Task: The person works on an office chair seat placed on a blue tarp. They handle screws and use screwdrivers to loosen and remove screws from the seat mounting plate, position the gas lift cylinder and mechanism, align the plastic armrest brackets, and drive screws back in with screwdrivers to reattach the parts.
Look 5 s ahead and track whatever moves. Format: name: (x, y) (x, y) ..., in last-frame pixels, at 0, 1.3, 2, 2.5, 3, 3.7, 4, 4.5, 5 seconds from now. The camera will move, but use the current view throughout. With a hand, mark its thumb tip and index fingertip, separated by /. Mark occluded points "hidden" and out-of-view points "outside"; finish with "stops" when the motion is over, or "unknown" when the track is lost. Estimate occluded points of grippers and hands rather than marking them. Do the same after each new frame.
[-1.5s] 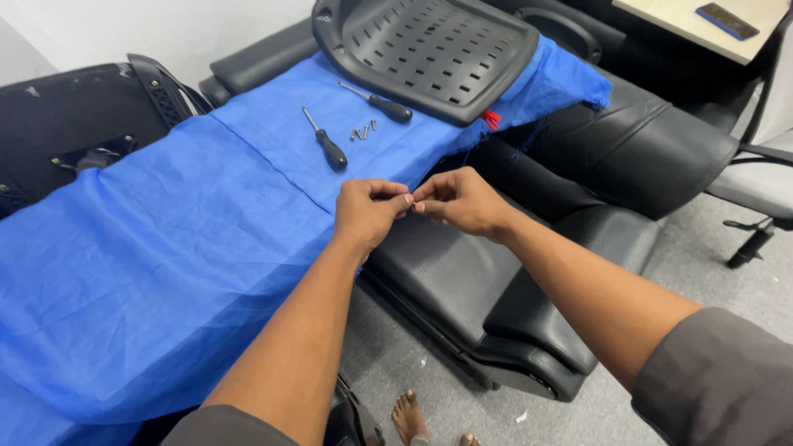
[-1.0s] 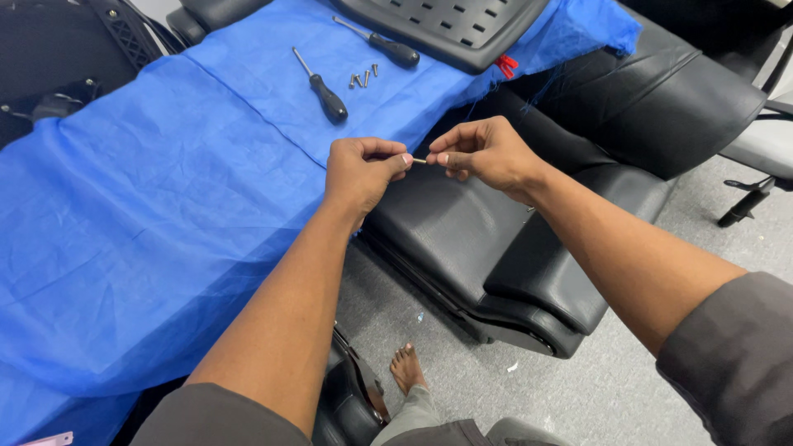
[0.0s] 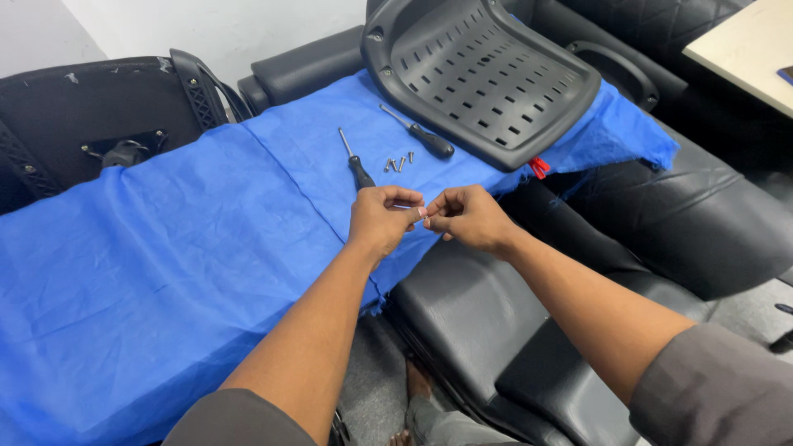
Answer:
small metal screw: (426, 216) (444, 156) (434, 157) (424, 164) hidden hidden hidden hidden hidden
black-handled screwdriver with silver collar: (357, 167) (368, 172) (397, 161) (398, 165) (403, 168) (410, 161) (410, 173) (408, 184) (397, 196)
left hand: (424, 210)/(420, 200) (376, 168)/(366, 171) (403, 156)/(390, 143) (401, 156)/(395, 150) (405, 154)/(395, 147) (409, 137)/(405, 137) (401, 118)/(398, 128) (369, 106)/(372, 115) (340, 129)/(344, 133)
right hand: (428, 224)/(426, 220) (446, 164)/(446, 154) (438, 166)/(438, 152) (434, 176)/(434, 157) (423, 181)/(419, 163) (406, 165)/(412, 157) (412, 175)/(416, 170) (409, 181)/(418, 171) (408, 192)/(410, 183)

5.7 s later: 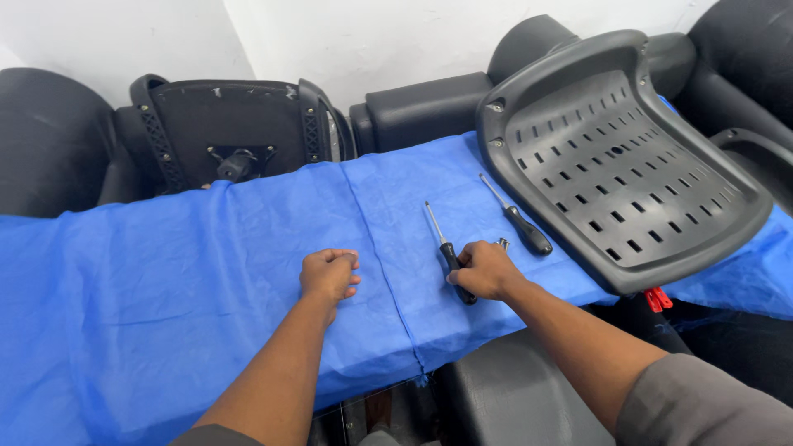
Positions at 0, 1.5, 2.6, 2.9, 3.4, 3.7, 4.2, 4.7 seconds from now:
black-handled screwdriver with silver collar: (451, 256) (454, 234) stops
black office chair seat with armrests and gas lift: (235, 155) (235, 155) (235, 155) (231, 145) (238, 146) (240, 147) (238, 143) (242, 133)
left hand: (352, 258)/(356, 258) (275, 201)/(281, 202) (223, 138)/(203, 139) (227, 135)/(215, 156) (220, 132)/(227, 164) (229, 134)/(232, 162) (230, 137)/(230, 161) (234, 136)/(237, 153)
right hand: (453, 280)/(464, 273) (392, 207)/(402, 189) (289, 93)/(305, 101) (287, 76)/(307, 92) (290, 72)/(308, 92) (292, 61)/(308, 87) (283, 59)/(310, 95) (290, 67)/(309, 83)

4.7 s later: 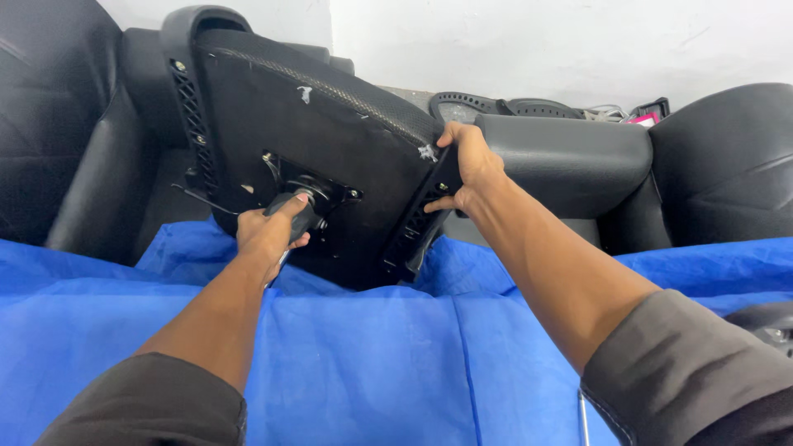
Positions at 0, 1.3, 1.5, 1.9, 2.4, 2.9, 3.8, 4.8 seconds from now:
black office chair seat with armrests and gas lift: (312, 173) (426, 4) outside outside (720, 99) hidden hidden outside
left hand: (304, 197)/(299, 214) (371, 111)/(343, 82) (423, 56)/outside (560, 112)/outside outside/(499, 376) unknown
right hand: (441, 139)/(447, 147) (732, 167)/(698, 147) outside outside outside unknown

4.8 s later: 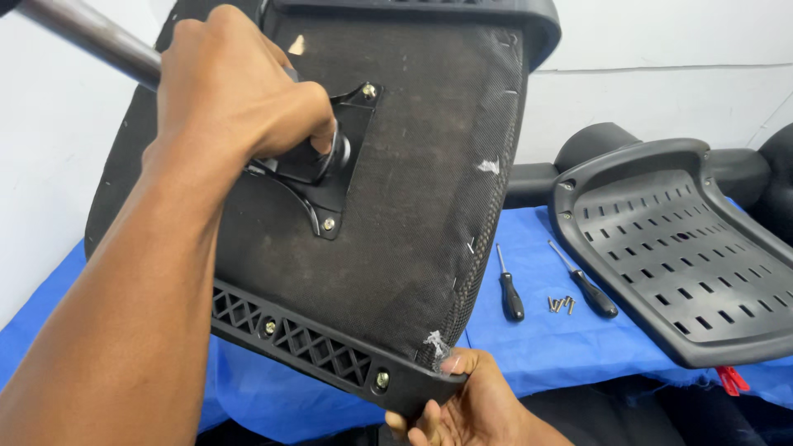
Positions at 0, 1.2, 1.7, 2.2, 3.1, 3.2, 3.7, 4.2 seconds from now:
black office chair seat with armrests and gas lift: (316, 180) (347, 214) (326, 226) (320, 231) (323, 234) (328, 234) (328, 237) (320, 226)
left hand: (315, 138)/(279, 90) (361, 182)/(352, 153) (338, 201)/(334, 176) (330, 204)/(328, 174) (244, 270)/(202, 243) (220, 282)/(149, 254) (199, 280)/(197, 294) (179, 271)/(166, 261)
right hand: (445, 366)/(390, 385) (343, 378)/(303, 408) unknown

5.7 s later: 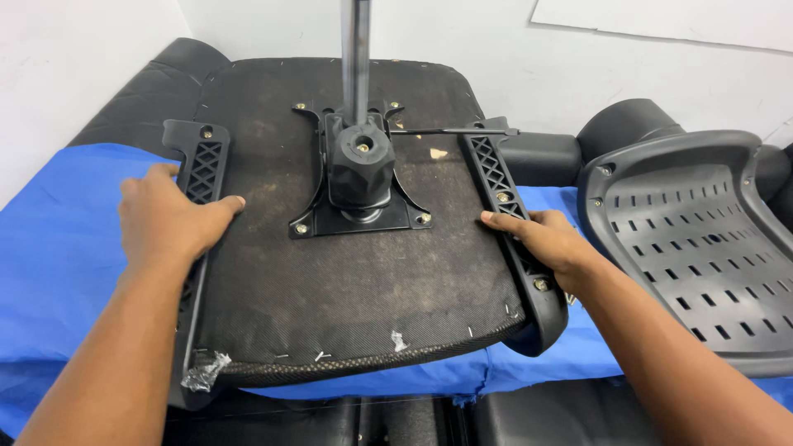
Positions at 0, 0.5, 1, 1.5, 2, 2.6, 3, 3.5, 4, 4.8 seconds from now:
black-handled screwdriver with silver collar: hidden hidden (531, 277) (531, 271) (591, 189) (599, 123) (589, 120) (572, 115) (623, 160) (547, 283)
black office chair seat with armrests and gas lift: (357, 204) (332, 209) (325, 198) stops
left hand: (233, 197)/(185, 179) (490, 241)/(486, 223) (516, 201)/(513, 196) (513, 197)/(509, 192) (511, 197)/(505, 195) (509, 197)/(507, 190) (511, 198)/(506, 190) (512, 197)/(506, 190) (506, 199)/(504, 189) (508, 208)/(507, 192)
right hand: (486, 220)/(497, 230) (535, 229)/(517, 247) (529, 303)/(550, 289) (533, 290)/(552, 282) (603, 170)/(611, 180) (618, 81)/(648, 67) (599, 79)/(632, 62) (574, 78)/(604, 59) (662, 143)/(674, 144) (546, 313)/(562, 301)

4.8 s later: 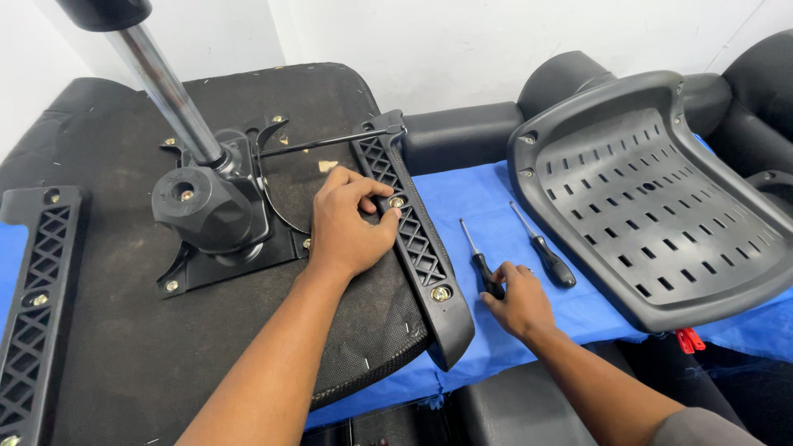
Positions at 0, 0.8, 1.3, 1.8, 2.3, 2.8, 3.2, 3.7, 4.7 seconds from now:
black-handled screwdriver: (543, 248) (540, 252) (543, 201) (577, 221) (470, 280) (463, 291) (456, 283) (450, 274) (453, 280)
left hand: (394, 210)/(390, 193) (423, 262)/(402, 225) (436, 300)/(435, 278) (438, 309)/(439, 284) (427, 311)/(428, 290) (424, 308)/(424, 294) (430, 314)/(420, 298) (433, 313)/(420, 296) (436, 311)/(422, 297)
right hand: (483, 297)/(497, 281) (550, 284)/(565, 263) (575, 182)/(582, 185) (644, 126)/(642, 151) (453, 205)/(502, 205) (433, 227)/(492, 218) (423, 257)/(484, 199) (410, 249)/(436, 169) (405, 266)/(437, 178)

